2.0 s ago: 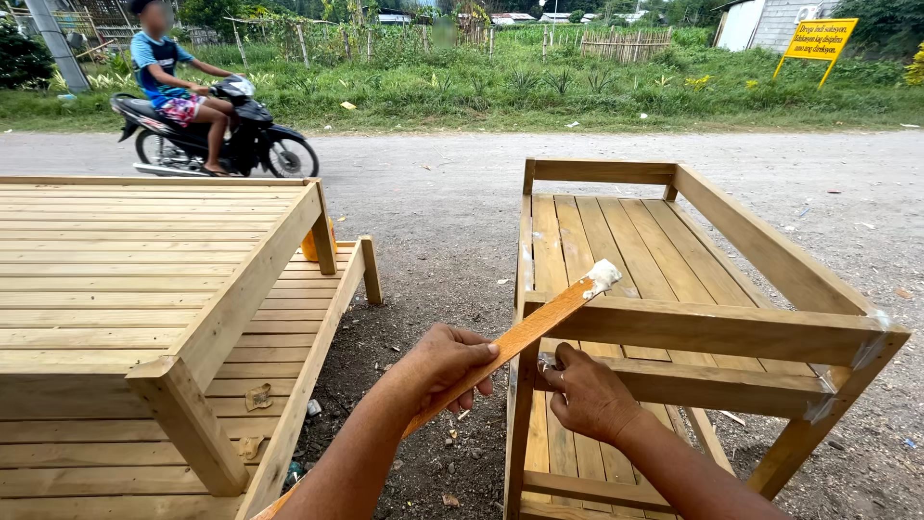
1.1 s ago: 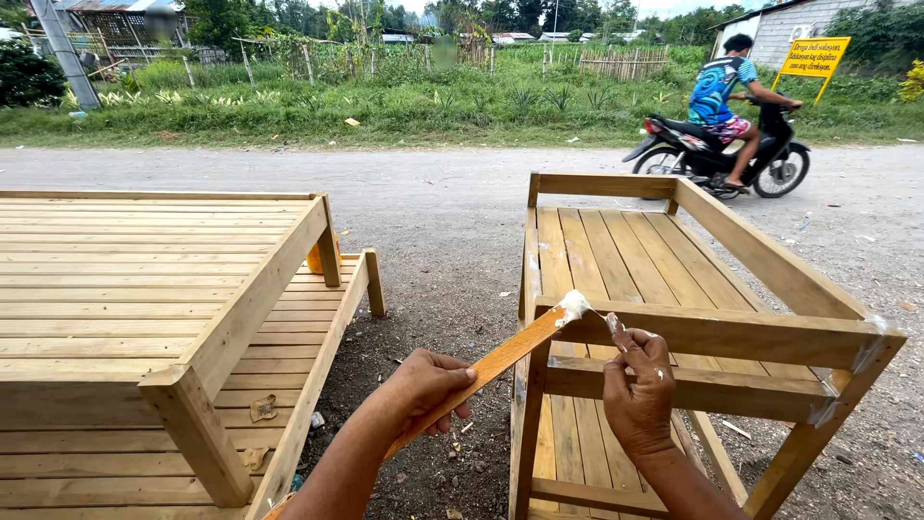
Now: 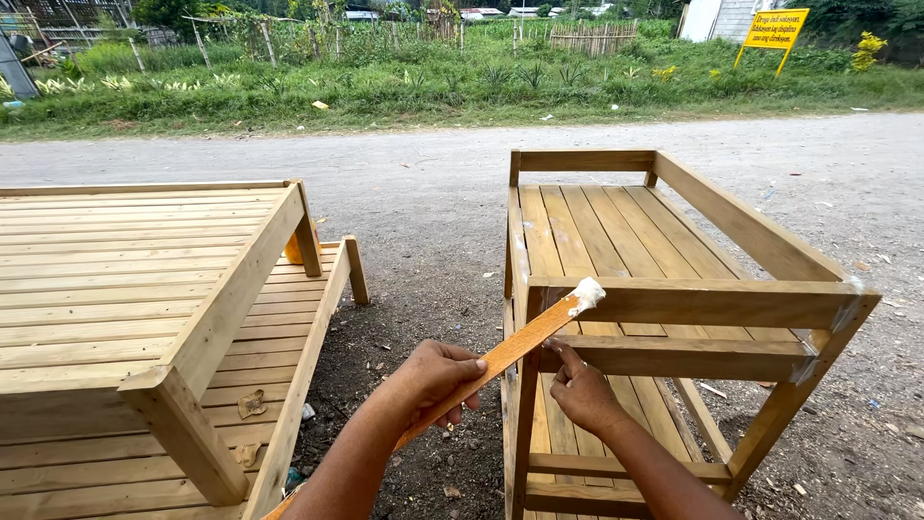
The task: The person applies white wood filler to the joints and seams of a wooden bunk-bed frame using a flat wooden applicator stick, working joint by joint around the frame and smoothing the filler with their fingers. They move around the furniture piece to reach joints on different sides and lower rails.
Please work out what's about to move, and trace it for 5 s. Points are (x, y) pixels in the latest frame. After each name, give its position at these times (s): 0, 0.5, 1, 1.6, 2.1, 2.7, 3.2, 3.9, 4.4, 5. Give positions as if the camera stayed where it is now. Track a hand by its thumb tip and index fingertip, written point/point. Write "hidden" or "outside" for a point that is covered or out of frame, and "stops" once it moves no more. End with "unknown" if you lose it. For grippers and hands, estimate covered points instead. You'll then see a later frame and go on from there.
flat wooden applicator stick: (492, 363) (495, 373) (499, 372) (490, 377) (497, 418) (494, 413) (501, 396) (500, 364) (502, 359) (503, 357)
left hand: (478, 364)/(482, 367) (478, 376)/(482, 377) (483, 375)/(488, 375) (475, 379)/(481, 385) (482, 420)/(491, 421) (478, 417)/(487, 412) (490, 404)/(498, 397) (493, 371)/(501, 367) stops
right hand: (557, 386)/(552, 339) (571, 411)/(554, 356) (566, 408)/(558, 359) (574, 406)/(556, 357) (609, 418)/(600, 384) (602, 411)/(592, 372) (595, 409)/(584, 368) (572, 401)/(553, 358) (577, 393)/(558, 358) (576, 403)/(553, 369)

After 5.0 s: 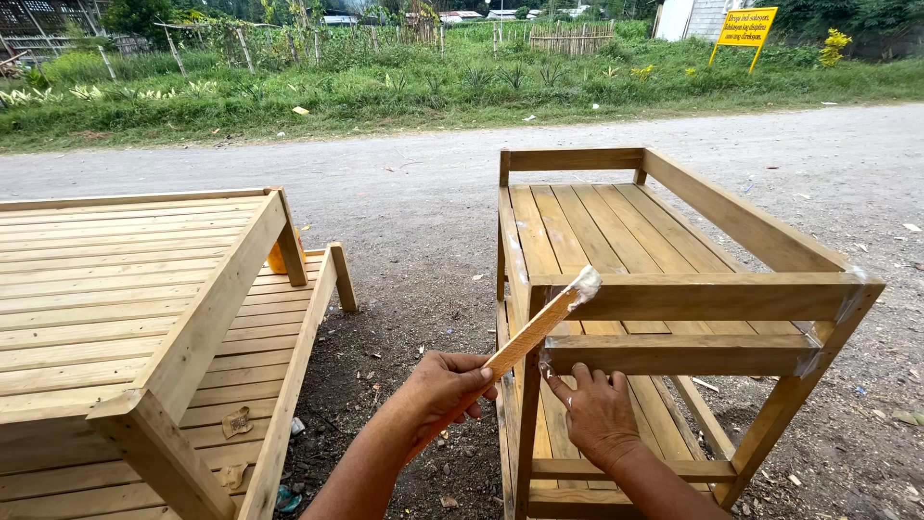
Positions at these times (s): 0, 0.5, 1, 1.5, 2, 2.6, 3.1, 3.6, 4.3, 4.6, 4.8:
flat wooden applicator stick: (500, 363) (502, 364) (503, 364) (504, 362) (501, 363) (506, 360) (507, 357) (509, 355) (506, 362) (510, 373) (496, 395)
left hand: (488, 373)/(495, 367) (491, 372)/(501, 366) (493, 369)/(501, 365) (493, 368)/(499, 365) (491, 368)/(499, 365) (497, 367)/(506, 364) (500, 361)/(507, 358) (500, 360)/(507, 356) (496, 367)/(504, 362) (501, 379)/(509, 376) (487, 399)/(496, 393)
right hand: (575, 406)/(550, 371) (576, 407)/(550, 377) (570, 413)/(550, 380) (575, 419)/(557, 380) (569, 406)/(545, 367) (581, 407)/(544, 382) (586, 393)/(544, 371) (570, 376)/(553, 341) (588, 386)/(558, 355) (587, 392)/(541, 370) (593, 414)/(566, 403)

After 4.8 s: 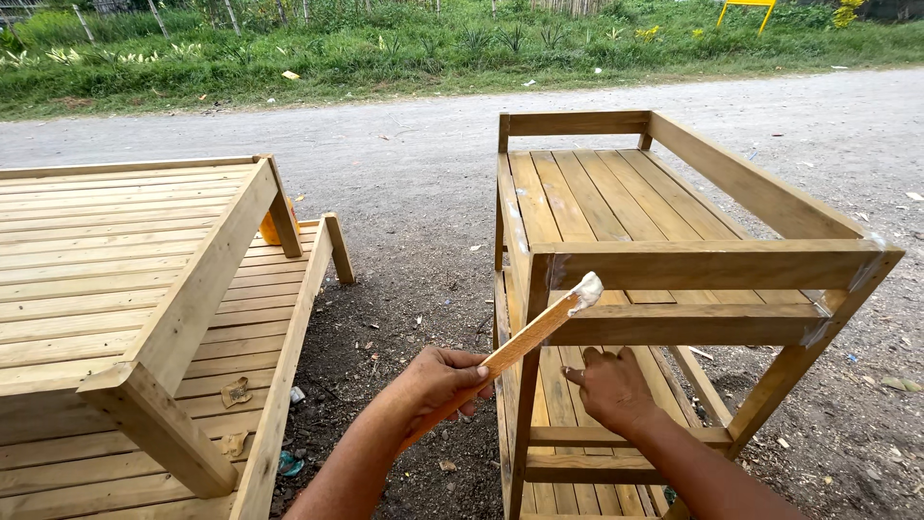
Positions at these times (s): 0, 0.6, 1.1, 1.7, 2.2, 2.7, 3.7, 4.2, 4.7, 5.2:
flat wooden applicator stick: (494, 365) (475, 417) (490, 436) (490, 460) (508, 455) (507, 447) (505, 420) (501, 415) (489, 418) (485, 414)
left hand: (484, 370)/(494, 363) (465, 423)/(472, 419) (482, 439)/(486, 437) (482, 461)/(489, 456) (510, 460)/(511, 452) (523, 467)/(517, 428) (509, 437)/(499, 407) (503, 430)/(493, 406) (492, 434)/(483, 410) (489, 432)/(477, 406)
right hand: (590, 384)/(563, 373) (587, 389)/(573, 365) (592, 405)/(576, 373) (589, 438)/(576, 393) (587, 442)/(581, 405) (586, 429)/(578, 395) (586, 394)/(575, 371) (588, 399)/(571, 375) (577, 402)/(561, 377) (555, 403)/(531, 385)

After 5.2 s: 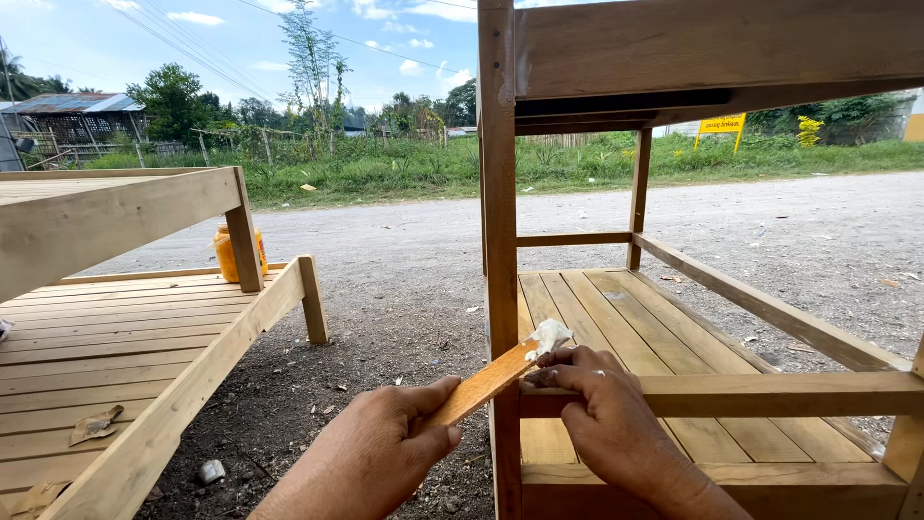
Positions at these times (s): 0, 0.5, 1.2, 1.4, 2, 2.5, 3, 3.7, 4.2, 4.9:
flat wooden applicator stick: (455, 406) (451, 406) (456, 408) (457, 408) (451, 415) (444, 415) (444, 419) (451, 422) (438, 441) (419, 430)
left hand: (459, 432)/(444, 401) (469, 422)/(454, 376) (468, 430)/(452, 385) (469, 431)/(455, 382) (465, 437)/(443, 385) (451, 439)/(432, 381) (456, 440)/(436, 386) (464, 439)/(445, 385) (438, 469)/(424, 408) (426, 453)/(405, 394)
right hand: (577, 407)/(537, 386) (564, 427)/(526, 379) (528, 406)/(522, 377) (524, 408)/(517, 385) (550, 427)/(530, 388) (566, 379)/(517, 366) (559, 363)/(519, 356) (555, 375)/(511, 380) (600, 379)/(554, 345) (588, 376)/(540, 351)

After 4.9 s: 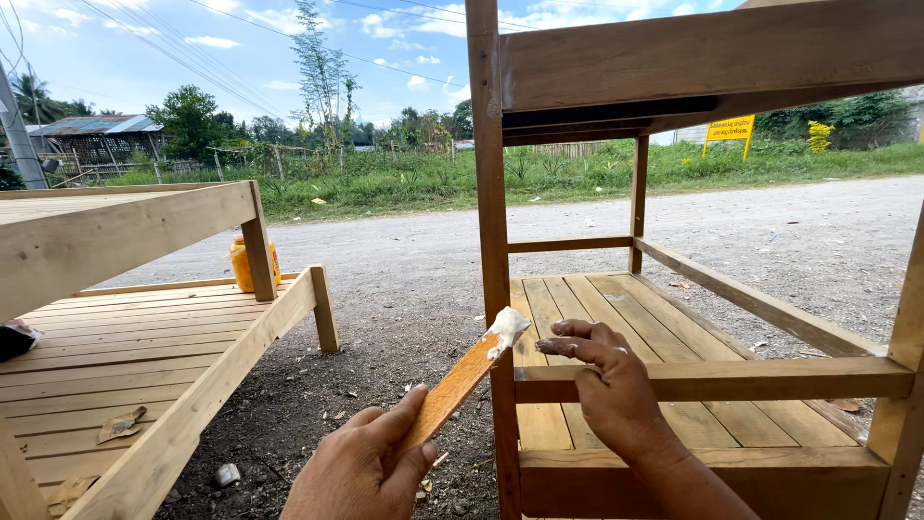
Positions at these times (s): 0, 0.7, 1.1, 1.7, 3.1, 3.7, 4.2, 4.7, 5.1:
flat wooden applicator stick: (424, 423) (435, 426) (443, 420) (444, 426) (431, 433) (436, 432) (444, 429) (447, 429) (448, 437)
left hand: (430, 443)/(411, 390) (438, 447)/(423, 393) (445, 439)/(432, 386) (449, 449)/(433, 393) (439, 455)/(420, 402) (443, 456)/(426, 404) (451, 451)/(434, 399) (449, 451)/(433, 401) (449, 461)/(434, 405)
right hand: (586, 372)/(540, 349) (552, 390)/(524, 374) (563, 401)/(523, 388) (559, 425)/(523, 384) (562, 432)/(531, 377) (559, 447)/(530, 402) (550, 453)/(510, 406) (559, 457)/(516, 411) (561, 408)/(541, 349)

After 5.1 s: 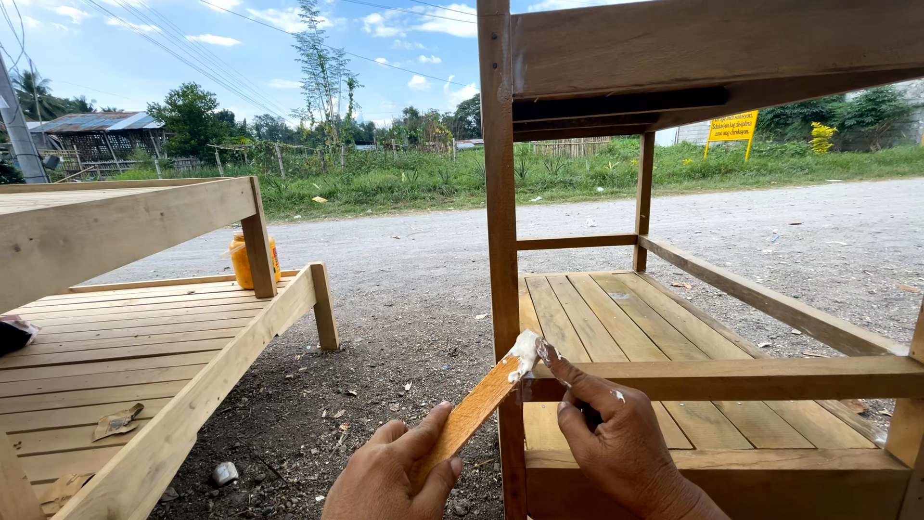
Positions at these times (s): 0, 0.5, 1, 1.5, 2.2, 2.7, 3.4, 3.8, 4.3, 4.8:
flat wooden applicator stick: (450, 436) (449, 432) (451, 433) (454, 433) (468, 435) (476, 432) (475, 434) (471, 435) (465, 439) (467, 445)
left hand: (452, 461)/(436, 404) (452, 457)/(434, 401) (452, 458)/(434, 405) (456, 458)/(437, 404) (468, 462)/(451, 407) (475, 457)/(457, 402) (471, 465)/(458, 408) (468, 465)/(451, 409) (471, 468)/(458, 410) (481, 473)/(465, 404)
right hand: (566, 408)/(546, 347) (555, 476)/(534, 448) (557, 490)/(538, 450) (568, 500)/(535, 462) (571, 492)/(556, 460) (579, 502)/(552, 468) (594, 449)/(589, 393) (584, 422)/(567, 357) (567, 487)/(549, 436) (570, 496)/(543, 454)

